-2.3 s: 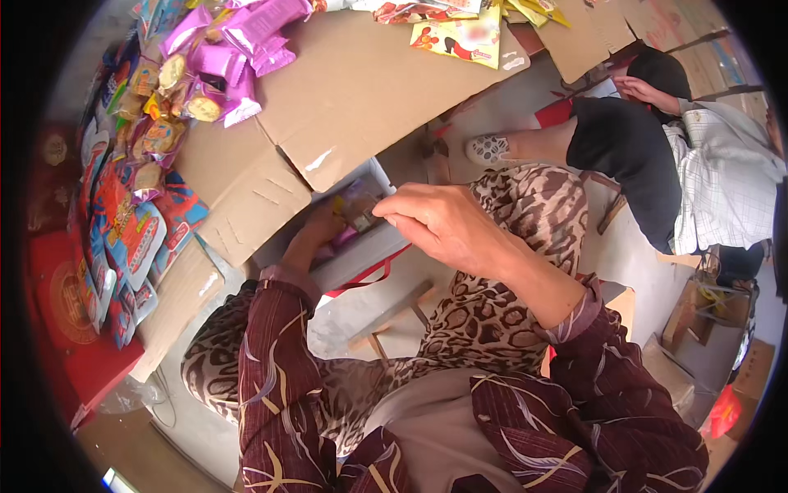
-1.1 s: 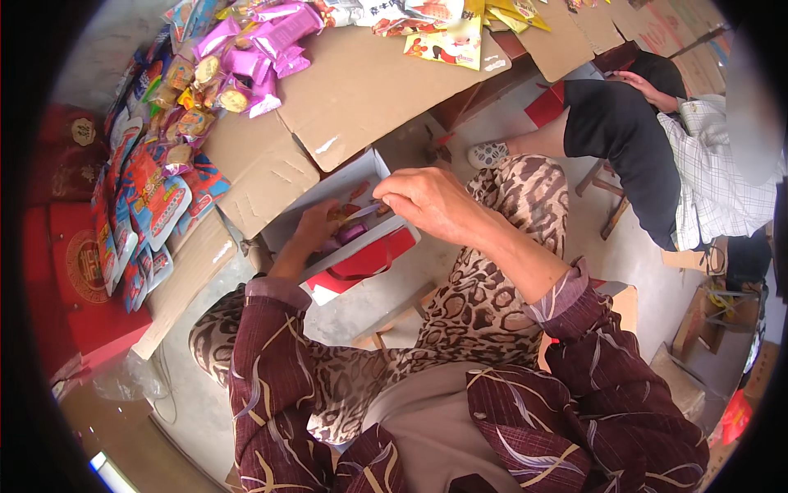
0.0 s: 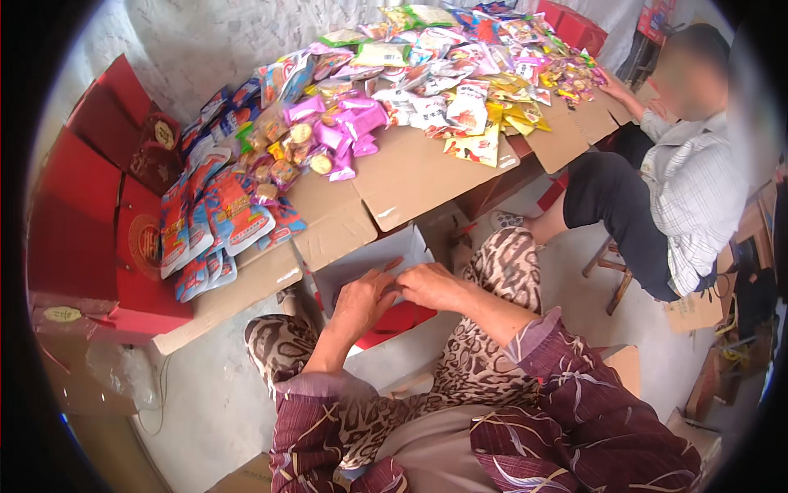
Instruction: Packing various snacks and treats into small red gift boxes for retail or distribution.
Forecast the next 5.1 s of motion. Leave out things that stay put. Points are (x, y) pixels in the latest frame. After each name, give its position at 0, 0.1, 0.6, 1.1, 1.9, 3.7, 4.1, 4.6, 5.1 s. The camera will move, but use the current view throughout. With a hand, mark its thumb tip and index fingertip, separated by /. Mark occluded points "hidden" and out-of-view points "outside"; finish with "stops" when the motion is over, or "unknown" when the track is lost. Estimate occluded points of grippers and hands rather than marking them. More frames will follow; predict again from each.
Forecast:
red gift box with white interior: (373, 286) (375, 285) (381, 285) (404, 284) (420, 287) (433, 295) (438, 295) (440, 295) (412, 303)
left hand: (394, 295)/(394, 280) (396, 299)/(398, 270) (403, 299)/(405, 265) (399, 286)/(410, 261) (413, 292)/(426, 269) (436, 301)/(440, 281) (439, 299)/(449, 273) (438, 298)/(450, 271) (431, 289)/(425, 278)
right hand: (405, 289)/(405, 288) (404, 288)/(402, 287) (416, 291)/(408, 292) (414, 291)/(411, 289) (430, 304)/(425, 302) (438, 312)/(437, 310) (445, 309)/(445, 310) (443, 310)/(444, 309) (440, 293)/(435, 286)

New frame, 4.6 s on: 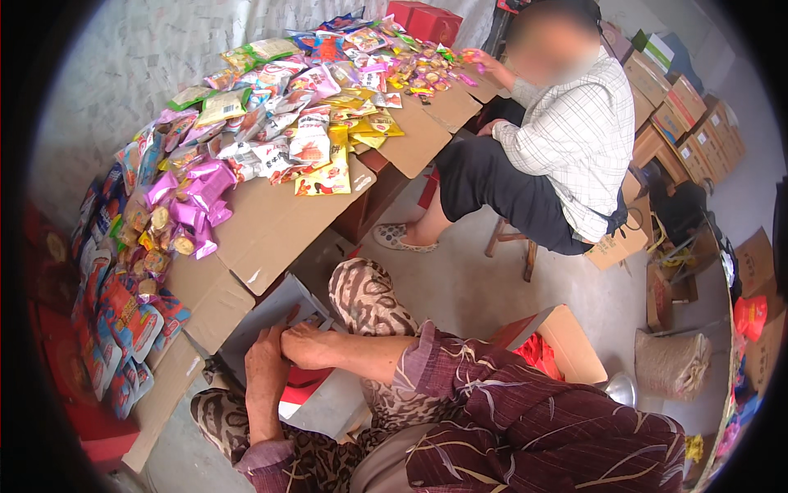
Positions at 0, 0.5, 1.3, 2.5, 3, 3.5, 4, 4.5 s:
red gift box with white interior: (286, 343) (261, 360) (246, 363) (260, 343) (256, 341) (261, 329) stops
red and blue snack pouch: (130, 314) (130, 314) (114, 295) (289, 303) (270, 313) (270, 313) (270, 313) hidden
left hand: (283, 349)/(285, 320) (271, 343)/(266, 332) (268, 354)/(257, 332) (298, 390)/(288, 373) (292, 380)/(286, 366) (311, 358)/(304, 354) (306, 348)/(296, 348) (296, 331)/(279, 343)
right hand: (296, 354)/(298, 353) (280, 346)/(274, 340) (126, 308)/(116, 291) (289, 303)/(285, 304) (288, 302)/(284, 305) (258, 345)/(260, 353) (255, 333)/(254, 347) (250, 314)/(244, 334)

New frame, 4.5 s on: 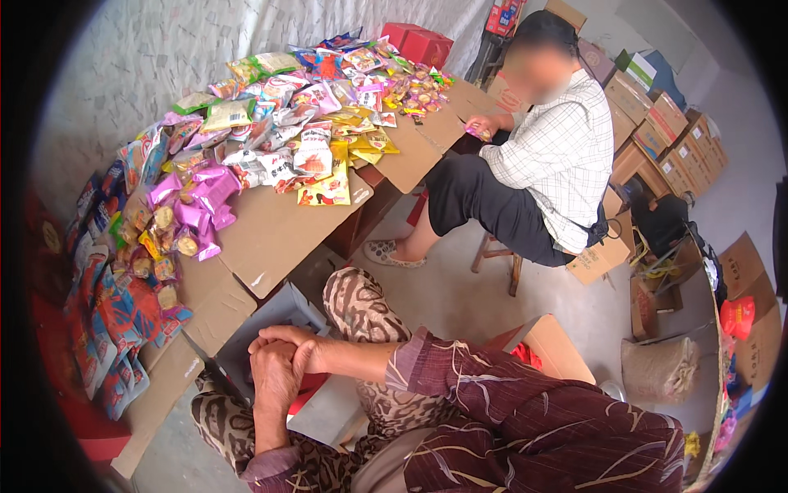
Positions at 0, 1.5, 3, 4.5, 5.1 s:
red gift box with white interior: (278, 348) (280, 343) (276, 348) (289, 344) (296, 359)
left hand: (312, 343)/(294, 357) (309, 339)/(293, 358) (306, 340)/(294, 358) (306, 340)/(295, 359) (222, 330)/(262, 355)
right hand: (263, 330)/(257, 350) (262, 329)/(266, 343) (264, 330)/(259, 348) (265, 333)/(260, 351) (265, 310)/(264, 343)

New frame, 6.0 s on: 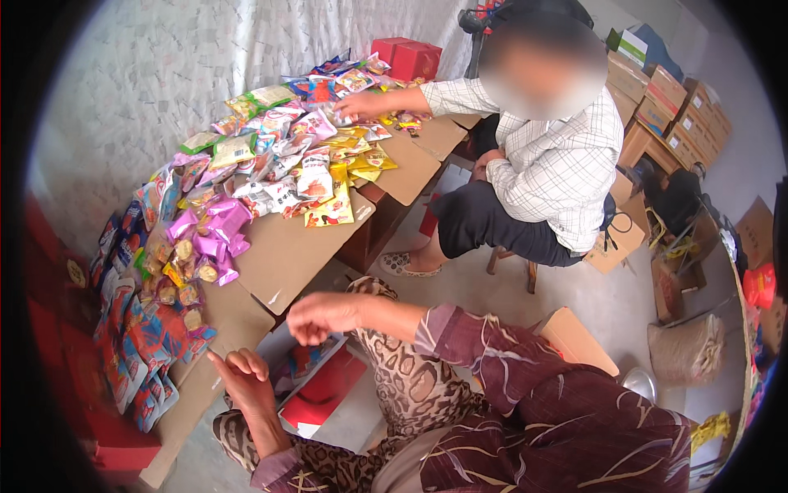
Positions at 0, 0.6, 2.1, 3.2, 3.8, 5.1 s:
red gift box with white interior: (315, 373) (303, 358) (278, 385) (279, 387) (272, 386) (281, 370)
round pastry in clear and purple wrapper: (207, 271) (207, 271) (242, 323) (315, 352) stops
green and cream snack packet: (233, 150) (233, 150) (233, 150) (233, 150) (233, 150) (222, 121)
left hand: (207, 353)/(243, 372) (278, 356)/(279, 370) (279, 394)/(276, 393) (284, 390)/(281, 389) (284, 386)/(279, 384) (291, 381)/(284, 373)
right hand: (291, 306)/(299, 324) (305, 295)/(309, 310) (243, 324)/(242, 311) (250, 347)/(241, 342) (184, 292)/(166, 280) (243, 138)/(235, 126)

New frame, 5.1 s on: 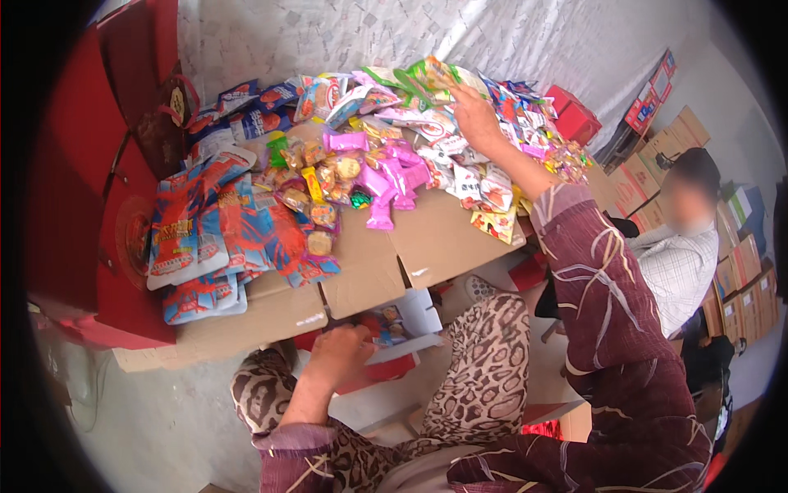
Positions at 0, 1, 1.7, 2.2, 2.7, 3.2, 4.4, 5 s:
green and cream snack packet: (437, 78) (369, 321) (378, 326) stops
left hand: (373, 349)/(364, 337) (335, 346)/(329, 341) (330, 358)/(325, 352) (311, 346)/(306, 342) (313, 317)/(295, 299) (308, 307)/(299, 305) (317, 331)/(311, 316) (335, 331)/(326, 314)
right hand: (454, 107)/(449, 91) (405, 332)/(391, 324) (435, 323)/(429, 317) (433, 295)/(430, 283) (412, 288)/(406, 288) (401, 286)/(401, 288) (402, 304)/(401, 293) (403, 306)/(398, 300)

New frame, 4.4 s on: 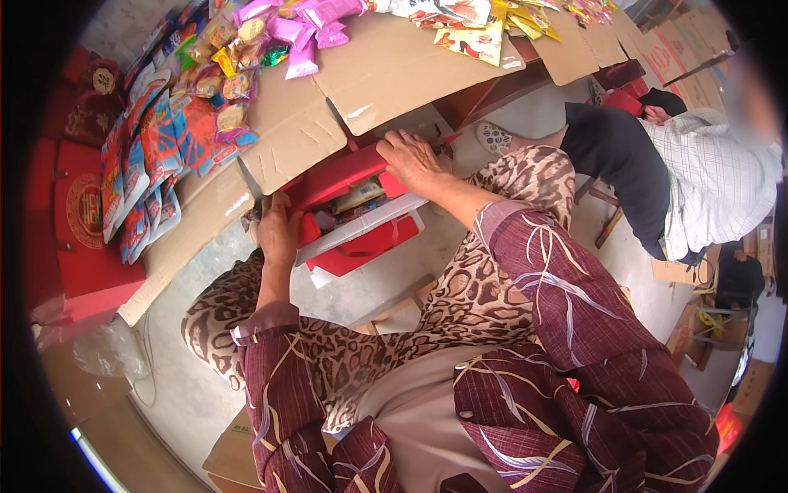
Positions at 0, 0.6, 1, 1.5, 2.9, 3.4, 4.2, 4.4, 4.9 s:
left hand: (299, 216)/(287, 202) (318, 211)/(302, 195) (329, 201)/(318, 186) (337, 200)/(321, 187) (289, 229)/(292, 222) (279, 220)/(295, 223) (329, 232)/(318, 197) stops
right hand: (391, 165)/(386, 152) (393, 167)/(386, 161) (393, 168)/(390, 163) (395, 170)/(400, 160) (421, 188)/(412, 184) (406, 186)/(407, 186) (401, 180)/(407, 187) (401, 189)/(405, 174) (403, 183)/(400, 175)

